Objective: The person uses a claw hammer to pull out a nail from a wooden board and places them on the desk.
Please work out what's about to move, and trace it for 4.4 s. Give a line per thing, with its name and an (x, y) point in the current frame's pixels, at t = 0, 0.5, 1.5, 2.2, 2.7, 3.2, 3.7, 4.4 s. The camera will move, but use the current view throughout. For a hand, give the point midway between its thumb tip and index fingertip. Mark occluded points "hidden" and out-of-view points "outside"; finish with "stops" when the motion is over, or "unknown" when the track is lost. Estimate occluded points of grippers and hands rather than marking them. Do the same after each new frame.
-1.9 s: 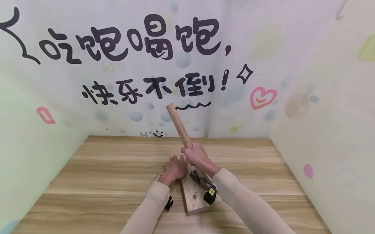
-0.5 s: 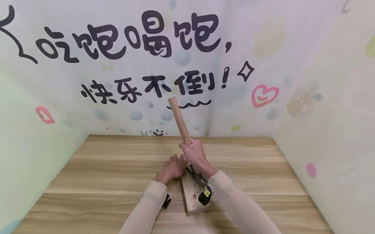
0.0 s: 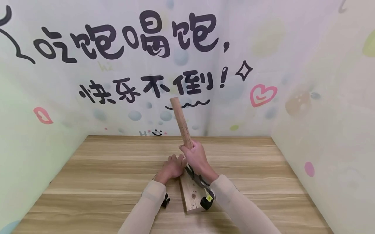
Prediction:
claw hammer with wooden handle: (189, 144) (190, 145) (194, 148) (199, 150) (205, 147) (209, 146) stops
left hand: (184, 159) (184, 159) (185, 158) (185, 158) (185, 158) (181, 159) (188, 166) (193, 173)
right hand: (182, 149) (182, 149) (186, 153) (189, 153) (194, 152) stops

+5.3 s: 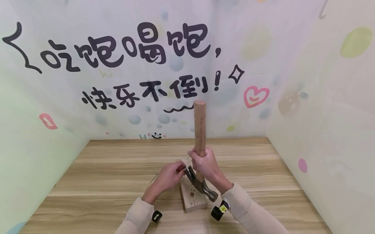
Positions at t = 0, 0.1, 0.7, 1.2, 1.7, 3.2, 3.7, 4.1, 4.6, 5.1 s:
thin metal nail: (185, 169) (183, 168) (177, 167) (162, 165) hidden (152, 174) (151, 174) stops
left hand: (185, 170) (184, 170) (178, 169) (163, 168) (150, 171) (149, 175) (152, 171) (166, 164) (181, 159) (185, 159)

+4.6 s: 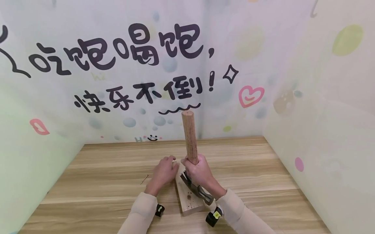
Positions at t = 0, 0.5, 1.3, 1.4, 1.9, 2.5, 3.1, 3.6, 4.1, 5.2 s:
claw hammer with wooden handle: (192, 156) (193, 156) (209, 155) (213, 155) (224, 160) (228, 163) (227, 163) (224, 164) (224, 170) (220, 172)
right hand: (183, 164) (184, 164) (197, 160) (202, 159) (212, 163) (218, 165) (218, 163) (218, 157) (219, 159) (224, 161)

